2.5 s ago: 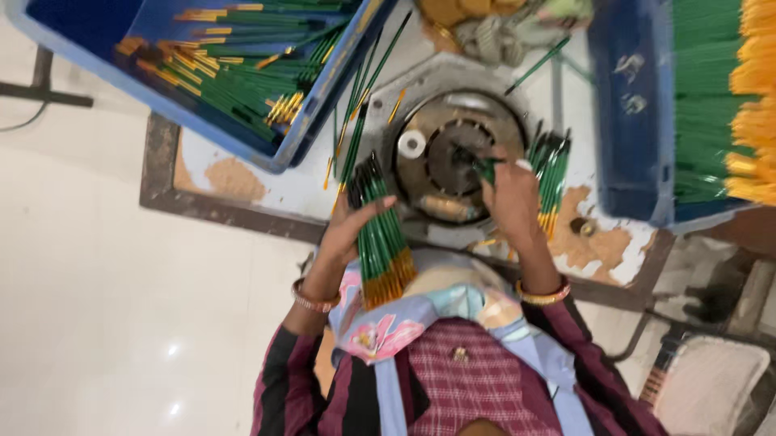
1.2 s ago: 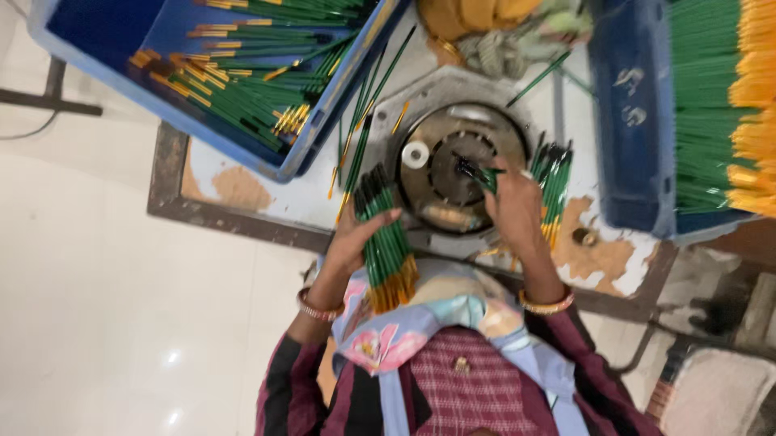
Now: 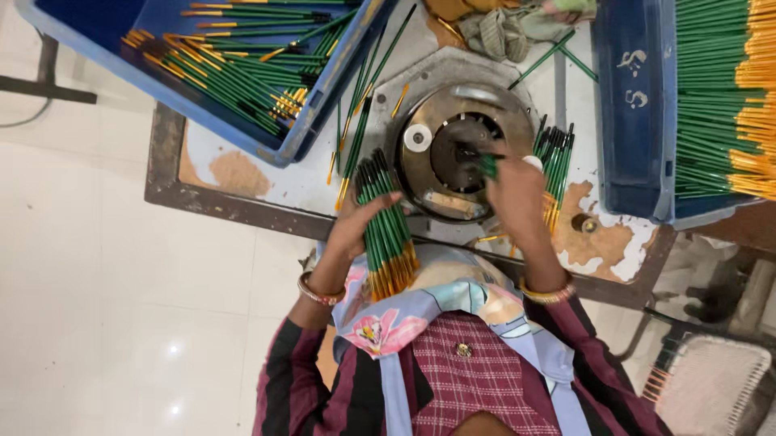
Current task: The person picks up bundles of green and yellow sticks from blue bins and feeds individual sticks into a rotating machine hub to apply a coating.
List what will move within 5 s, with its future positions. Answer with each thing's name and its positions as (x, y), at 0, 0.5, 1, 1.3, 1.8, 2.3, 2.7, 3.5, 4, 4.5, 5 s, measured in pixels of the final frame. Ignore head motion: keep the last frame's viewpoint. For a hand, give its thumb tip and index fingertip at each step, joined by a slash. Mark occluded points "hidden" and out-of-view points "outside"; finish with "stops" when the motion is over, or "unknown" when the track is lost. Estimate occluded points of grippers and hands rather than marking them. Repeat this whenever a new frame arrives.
large bundle of green paintbrushes: (384, 226) (381, 221) (384, 223) (383, 226) (381, 220) (397, 216) (384, 225) (398, 218) (383, 228) (387, 228) (386, 220)
small bunch of green paintbrushes: (492, 165) (482, 158) (476, 193) (499, 168) (482, 155) (458, 205) (486, 160) (447, 211) (482, 166) (474, 162) (537, 181)
left hand: (389, 199)/(379, 180) (391, 200)/(381, 176) (415, 221)/(409, 185) (392, 188)/(386, 177) (392, 194)/(385, 178) (420, 223)/(413, 181) (392, 193)/(376, 167) (420, 226)/(412, 187) (397, 204)/(386, 184) (400, 213)/(396, 196) (402, 197)/(385, 175)
right hand: (488, 175)/(493, 161) (474, 167)/(492, 135) (454, 196)/(476, 184) (494, 176)/(500, 162) (474, 166)/(489, 136) (438, 209)/(453, 191) (479, 167)/(487, 140) (433, 221)/(446, 201) (477, 173)/(484, 146) (469, 173)/(480, 145) (493, 194)/(506, 185)

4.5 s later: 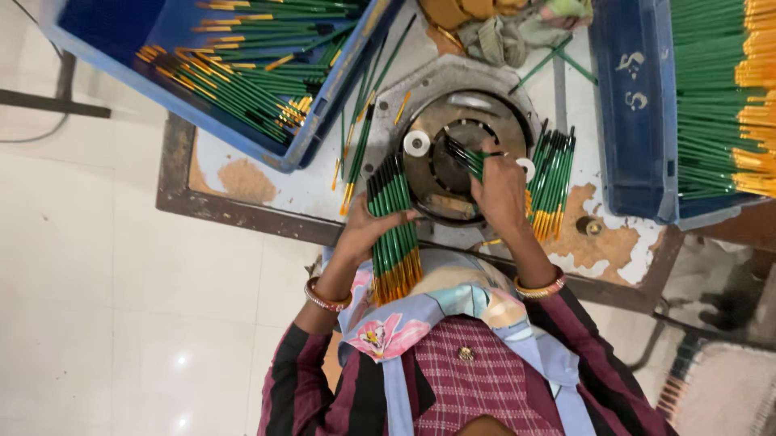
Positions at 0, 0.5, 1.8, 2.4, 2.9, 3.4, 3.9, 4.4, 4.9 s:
large bundle of green paintbrushes: (393, 231) (392, 223) (398, 229) (396, 230) (406, 220) (397, 228) (378, 231) stops
small bunch of green paintbrushes: (479, 165) (543, 183) (510, 204) (488, 174) (454, 220) (492, 174) (465, 172) (482, 171) (735, 117)
left hand: (406, 216)/(401, 199) (407, 201)/(390, 179) (424, 213)/(414, 193) (408, 208)/(403, 195) (423, 233)/(418, 193) (410, 206)/(398, 186) (391, 219)/(385, 203) (377, 217)/(366, 198) (385, 204)/(382, 192)
right hand: (474, 175)/(485, 148) (498, 196)/(511, 187) (481, 209)/(488, 193) (477, 181)/(492, 150) (450, 232)/(456, 205) (484, 180)/(487, 152) (463, 176)/(471, 154) (468, 179)/(486, 139) (689, 130)/(719, 106)

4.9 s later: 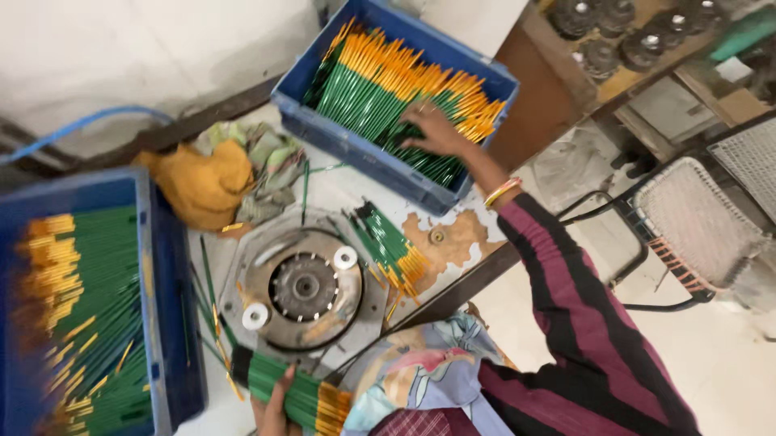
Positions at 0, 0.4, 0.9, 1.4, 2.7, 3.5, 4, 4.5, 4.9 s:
large bundle of green paintbrushes: (295, 395) (286, 368) (310, 351) (282, 394) (258, 405) (280, 397) (264, 394) (279, 399) (278, 399)
small bunch of green paintbrushes: hidden hidden hidden (336, 270) (333, 262) (309, 278) (329, 259) (322, 273) (310, 275)
left hand: (285, 370)/(277, 362) (304, 332)/(294, 325) (330, 345)/(307, 324) (266, 370)/(262, 367) (237, 376)/(237, 373) (280, 374)/(276, 366) (273, 375)/(262, 365) (265, 375)/(264, 370) (273, 378)/(266, 371)
right hand: (401, 146)/(399, 123) (392, 162)/(387, 157) (324, 343)/(315, 326) (338, 274)/(334, 269) (321, 266)/(327, 261) (296, 288)/(308, 279) (313, 267)/(316, 266) (327, 280)/(317, 264) (309, 282)/(302, 273)

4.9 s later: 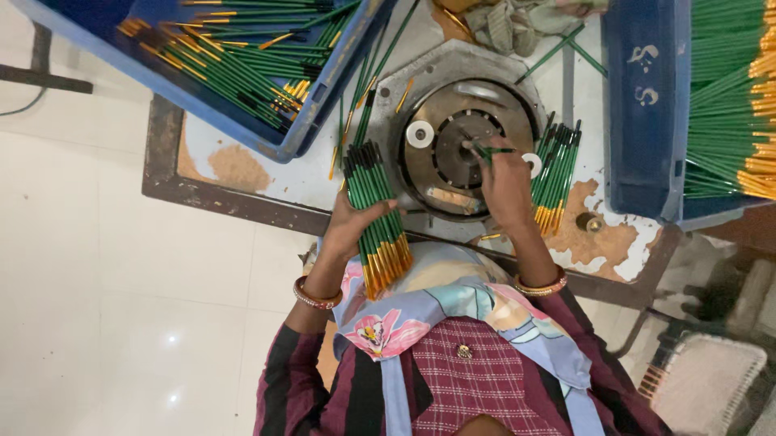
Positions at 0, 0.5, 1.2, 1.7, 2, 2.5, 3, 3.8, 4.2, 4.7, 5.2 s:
large bundle of green paintbrushes: (376, 220) (413, 221) (375, 218) (385, 218) (404, 218) (382, 222) (389, 222) (387, 220) (388, 220) (387, 212) (379, 216)
small bunch of green paintbrushes: (489, 154) (475, 212) (489, 157) (497, 154) (459, 212) (483, 162) (487, 157) (484, 161) (482, 158) (526, 185) (484, 157)
left hand: (390, 202)/(383, 189) (434, 228)/(422, 201) (388, 195)/(388, 195) (398, 201)/(393, 186) (425, 229)/(416, 194) (394, 205)/(385, 194) (403, 210)/(394, 189) (401, 202)/(394, 197) (403, 209)/(402, 197) (422, 215)/(414, 196) (391, 198)/(388, 192)
right hand: (480, 158)/(484, 145) (459, 219)/(470, 208) (484, 166)/(490, 148) (484, 162)/(484, 139) (449, 219)/(458, 203) (481, 174)/(490, 145) (482, 164)/(492, 163) (482, 174)/(491, 153) (479, 168)/(483, 144) (492, 183)/(498, 181) (476, 164)/(488, 154)

